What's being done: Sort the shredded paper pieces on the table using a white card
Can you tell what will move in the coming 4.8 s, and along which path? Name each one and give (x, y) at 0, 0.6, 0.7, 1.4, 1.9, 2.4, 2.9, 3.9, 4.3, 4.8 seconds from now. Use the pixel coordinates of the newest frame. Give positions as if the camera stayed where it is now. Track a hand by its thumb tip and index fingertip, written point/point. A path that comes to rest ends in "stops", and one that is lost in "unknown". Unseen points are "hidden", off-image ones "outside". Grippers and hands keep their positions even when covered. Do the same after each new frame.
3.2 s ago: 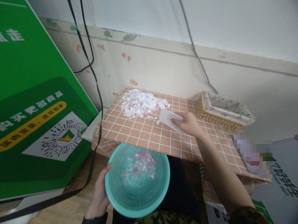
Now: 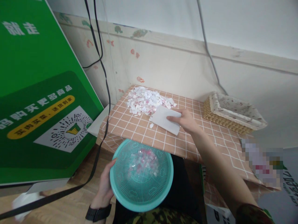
white card: (166, 119) (165, 118) (165, 117) (165, 120) (168, 114) (164, 113) (165, 114) (165, 117) (165, 125) (166, 149)
right hand: (169, 118)/(168, 117) (166, 116)/(166, 116) (166, 116)/(166, 116) (168, 118)/(167, 119) (170, 114)/(168, 114) (168, 112)/(166, 112) (167, 113)/(165, 113) (167, 116)/(166, 117) (167, 124)/(168, 127) (170, 155)/(163, 146)

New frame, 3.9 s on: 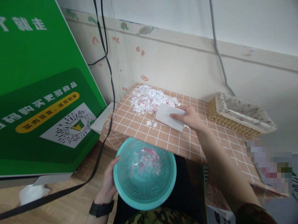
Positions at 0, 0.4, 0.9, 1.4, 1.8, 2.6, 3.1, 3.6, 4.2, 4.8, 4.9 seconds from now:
white card: (170, 117) (170, 125) (171, 149) (168, 145) (161, 154) (162, 157) (166, 149) (167, 145) (168, 130) (163, 127) (165, 128)
right hand: (172, 116)/(171, 116) (172, 124)/(173, 126) (175, 155)/(168, 146) (175, 154)/(167, 143) (172, 166)/(162, 156) (176, 169)/(165, 160) (177, 161)/(167, 152) (176, 156)/(168, 146) (171, 136)/(166, 128) (166, 130)/(163, 131) (168, 130)/(166, 129)

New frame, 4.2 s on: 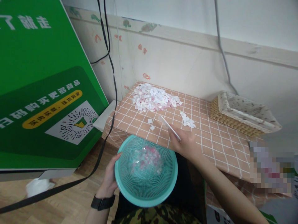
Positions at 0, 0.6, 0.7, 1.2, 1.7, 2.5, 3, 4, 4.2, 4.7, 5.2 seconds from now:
white card: (169, 128) (164, 125) (166, 126) (173, 117) (157, 122) (135, 142) (140, 123) (170, 137) (180, 137) (193, 125) (207, 115)
right hand: (173, 134)/(167, 126) (167, 128)/(164, 128) (169, 128)/(167, 127) (176, 118)/(173, 118) (160, 124)/(154, 120) (142, 154)/(135, 141) (138, 132)/(136, 120) (177, 148)/(168, 138) (191, 149)/(178, 138) (196, 131)/(192, 121) (213, 117)/(209, 113)

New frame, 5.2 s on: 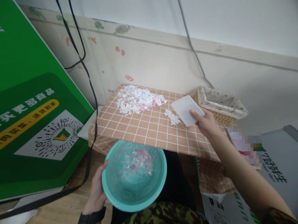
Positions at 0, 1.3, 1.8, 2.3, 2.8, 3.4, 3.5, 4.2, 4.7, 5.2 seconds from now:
teal plastic colander: (135, 175) (135, 172) (136, 172) (136, 171) (136, 172) (128, 191) (126, 190) (130, 183) (132, 178) (138, 176)
white card: (188, 110) (146, 126) (151, 135) (148, 132) (143, 144) (182, 128) (179, 127) (165, 108) (162, 102) (163, 107)
left hand: (110, 164)/(111, 162) (108, 163)/(112, 160) (109, 163)/(112, 161) (109, 163)/(112, 161) (108, 163)/(111, 161) (94, 195)/(98, 198) (92, 195)/(96, 197) unknown
right hand: (192, 112)/(189, 109) (150, 128)/(146, 128) (156, 140)/(148, 133) (153, 136)/(148, 133) (149, 149)/(143, 143) (186, 129)/(184, 127) (184, 128)/(181, 126) (166, 110)/(168, 107) (165, 105)/(164, 102) (166, 107)/(164, 103)

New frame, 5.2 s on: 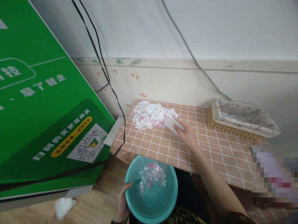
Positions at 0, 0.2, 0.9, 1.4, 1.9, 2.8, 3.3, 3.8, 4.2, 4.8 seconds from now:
white card: (173, 125) (172, 125) (172, 129) (174, 130) (180, 132) (174, 130) (170, 134) (170, 136) (169, 139) (171, 132)
right hand: (175, 125)/(174, 120) (175, 126)/(173, 122) (175, 129)/(173, 125) (176, 130)/(175, 126) (181, 133)/(183, 128) (177, 134)/(177, 128) (173, 138)/(169, 131) (173, 138)/(168, 133) (173, 142)/(168, 137) (173, 135)/(171, 129)

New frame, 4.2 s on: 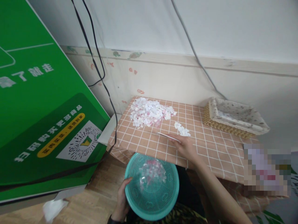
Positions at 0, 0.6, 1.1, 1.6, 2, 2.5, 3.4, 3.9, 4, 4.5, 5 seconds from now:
white card: (169, 137) (170, 129) (179, 130) (180, 126) (173, 127) (174, 129) (165, 136) (172, 139) (171, 140) (169, 141) (167, 149)
left hand: (132, 178)/(136, 177) (132, 176)/(135, 177) (132, 177)/(134, 176) (132, 177)/(134, 176) (131, 176)/(133, 176) (130, 177)/(134, 174) (127, 174)/(130, 173) (128, 175)/(131, 173) (128, 175)/(131, 172) (126, 175)/(129, 175) (124, 173)/(128, 173)
right hand: (172, 139)/(168, 135) (173, 132)/(170, 127) (180, 133)/(181, 127) (181, 129)/(182, 125) (176, 130)/(174, 125) (177, 132)/(175, 127) (168, 139)/(163, 135) (176, 139)/(173, 135) (176, 140)/(173, 136) (173, 138)/(173, 130) (171, 146)/(169, 137)

